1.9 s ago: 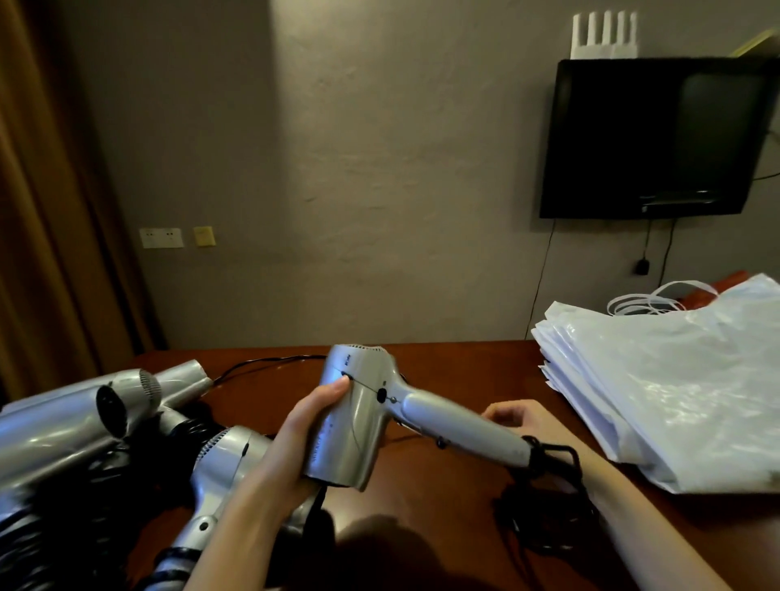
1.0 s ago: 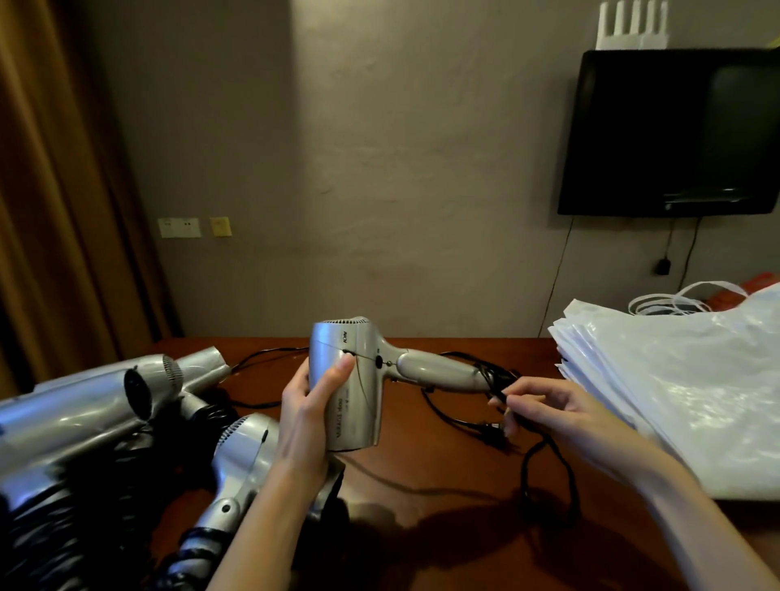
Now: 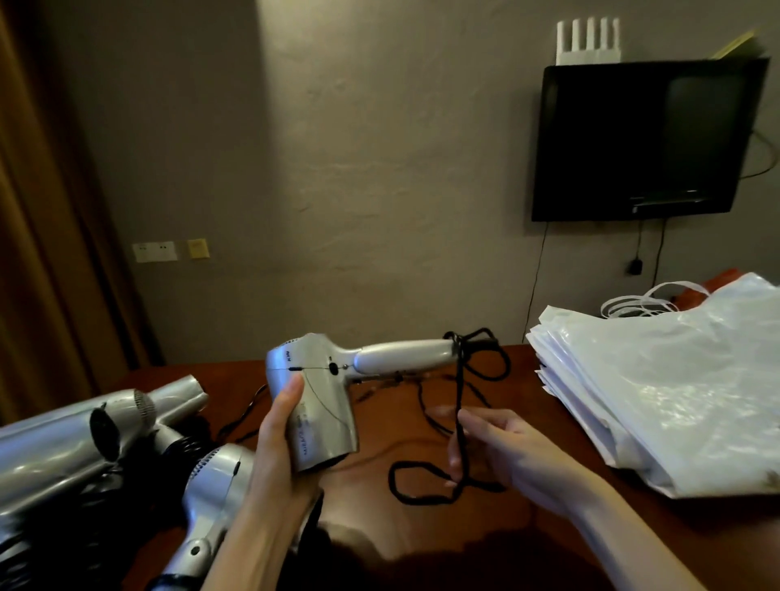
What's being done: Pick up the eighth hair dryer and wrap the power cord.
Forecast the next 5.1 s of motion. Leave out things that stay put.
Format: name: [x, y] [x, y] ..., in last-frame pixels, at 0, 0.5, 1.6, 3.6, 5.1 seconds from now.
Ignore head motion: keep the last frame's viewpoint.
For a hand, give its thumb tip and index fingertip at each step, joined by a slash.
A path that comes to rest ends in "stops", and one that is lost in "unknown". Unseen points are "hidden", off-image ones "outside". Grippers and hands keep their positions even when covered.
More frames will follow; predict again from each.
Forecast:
silver hair dryer with black cord: [341, 368] [388, 417] [361, 386] [388, 427] [348, 382]
left hand: [306, 381]/[342, 373] [372, 490]/[368, 415] [355, 429]/[336, 386] [373, 463]/[378, 432] [343, 418]/[321, 388]
right hand: [456, 415]/[427, 418] [508, 446]/[518, 454] [499, 412]/[483, 401] [502, 483]/[525, 494] [444, 417]/[430, 424]

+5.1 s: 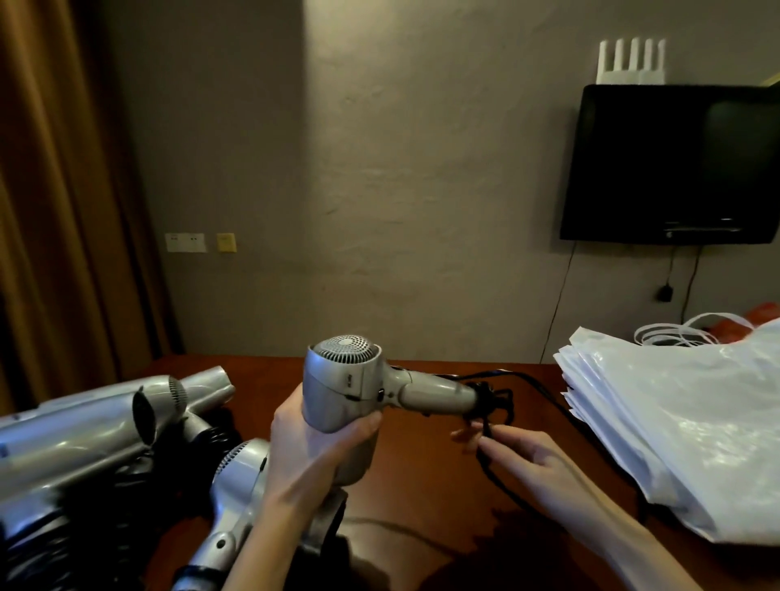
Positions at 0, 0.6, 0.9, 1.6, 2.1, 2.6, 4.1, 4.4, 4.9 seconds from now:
silver hair dryer with black cord: [383, 389] [390, 393] [411, 430] [413, 420] [380, 377] [399, 403] [397, 424] [410, 430] [378, 385]
left hand: [381, 426]/[356, 393] [386, 429]/[383, 402] [401, 474]/[403, 432] [406, 462]/[391, 418] [384, 410]/[362, 390] [400, 441]/[393, 411] [402, 474]/[389, 425] [411, 467]/[388, 421] [386, 414]/[354, 392]
right hand: [477, 433]/[461, 438] [482, 462]/[465, 437] [502, 470]/[499, 454] [548, 401]/[559, 419] [486, 427]/[466, 440] [460, 443]/[472, 461] [529, 487]/[525, 499] [480, 425]/[480, 436] [470, 411]/[449, 406]

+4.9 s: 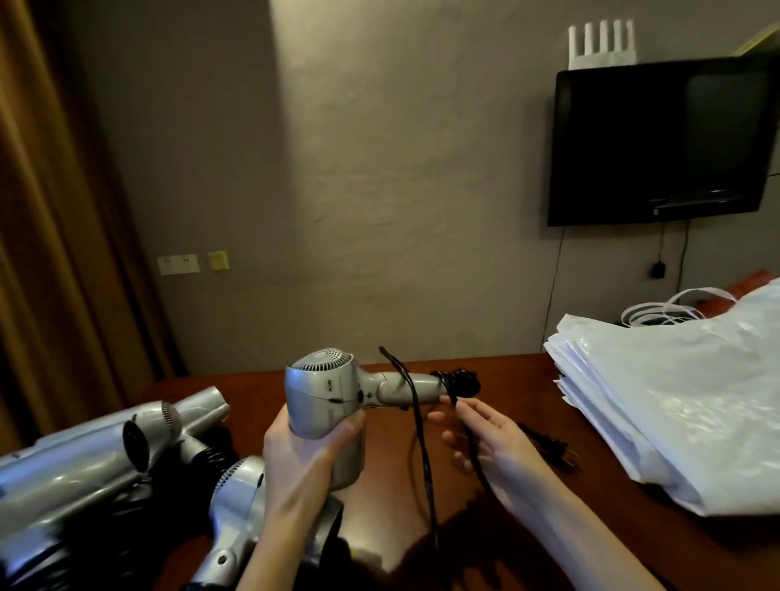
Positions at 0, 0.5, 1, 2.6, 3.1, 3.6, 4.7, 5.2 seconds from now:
silver hair dryer with black cord: [362, 392] [369, 393] [376, 401] [360, 395] [390, 429] [408, 448] [355, 390] [371, 406]
left hand: [367, 421]/[340, 402] [371, 425]/[353, 405] [374, 439]/[373, 410] [354, 429]/[351, 403] [377, 465]/[378, 434] [395, 481]/[391, 439] [357, 417]/[334, 396] unknown
right hand: [455, 409]/[435, 407] [468, 418]/[488, 475] [469, 444]/[490, 492] unknown

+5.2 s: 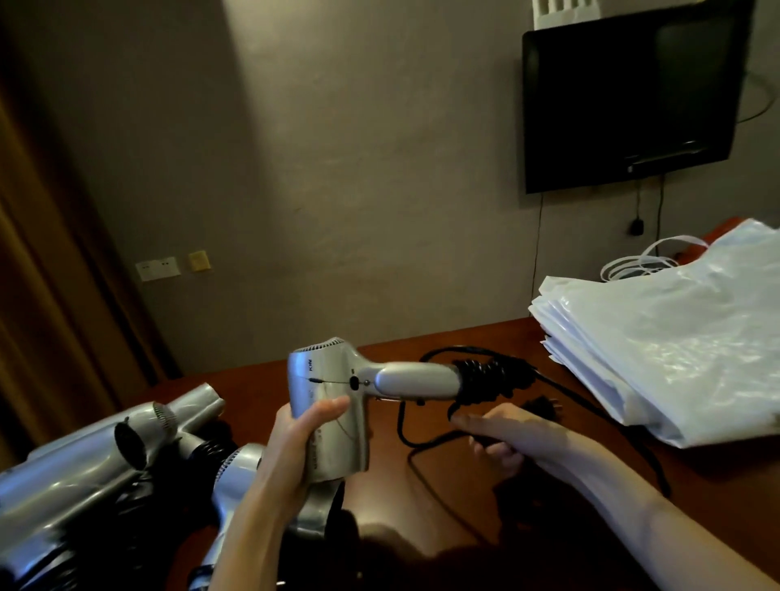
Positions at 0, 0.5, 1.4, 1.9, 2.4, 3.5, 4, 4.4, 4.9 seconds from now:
silver hair dryer with black cord: [360, 381] [397, 427] [353, 371] [359, 375] [378, 399] [386, 386] [372, 383] [395, 409] [405, 409]
right hand: [451, 408]/[467, 452] [476, 436]/[492, 451] [448, 407]/[427, 384] unknown

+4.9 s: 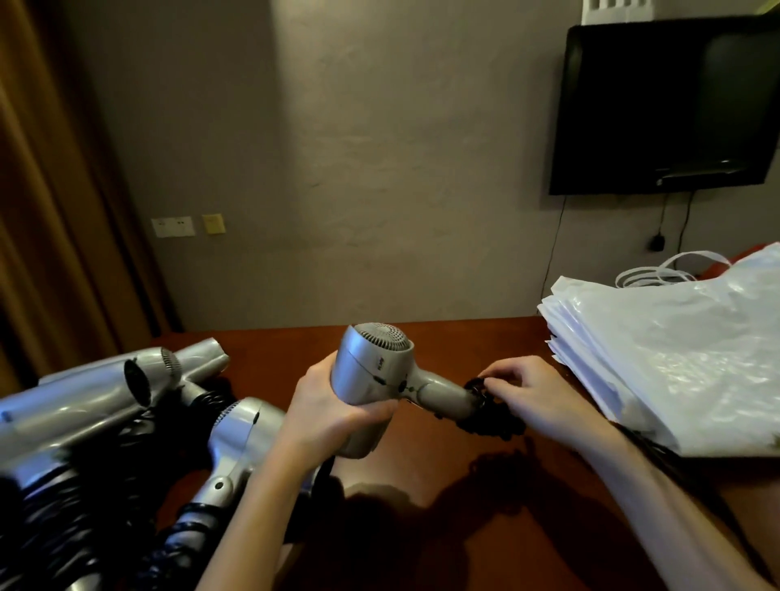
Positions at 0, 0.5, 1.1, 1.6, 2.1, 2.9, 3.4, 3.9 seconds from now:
silver hair dryer with black cord: [405, 383] [390, 358] [397, 359] [362, 337] [373, 344] [401, 391] [411, 404] [371, 349]
left hand: [395, 410]/[374, 371] [386, 385]/[359, 363] [400, 389]/[370, 353] [364, 361]/[343, 343] [363, 368]/[373, 359] [385, 415]/[385, 391] [399, 425]/[391, 388] [369, 369]/[347, 356]
right hand: [482, 376]/[468, 390] [474, 358]/[467, 350] [460, 367]/[443, 354] [446, 372]/[433, 343] [454, 389]/[468, 438] [490, 409]/[506, 422] [473, 386]/[474, 397] [465, 370]/[454, 365]

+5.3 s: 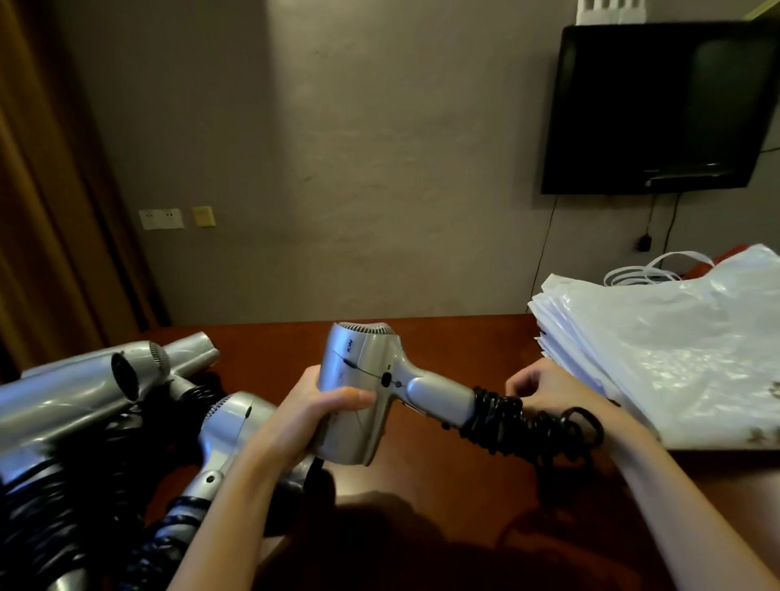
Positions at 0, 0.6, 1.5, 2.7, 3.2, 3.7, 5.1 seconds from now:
silver hair dryer with black cord: [392, 380] [385, 362] [381, 350] [393, 360] [369, 339] [415, 387] [268, 346]
left hand: [374, 408]/[378, 379] [378, 382]/[352, 364] [369, 370]/[373, 359] [394, 380]/[365, 361] [364, 357]/[360, 350] [395, 402]/[402, 392] [288, 375]/[292, 364]
right hand: [487, 407]/[513, 422] [454, 371]/[432, 363] [442, 404]/[444, 428] [446, 365]/[430, 334] [422, 389]/[418, 425] [455, 433]/[448, 436] [288, 359]/[326, 341]

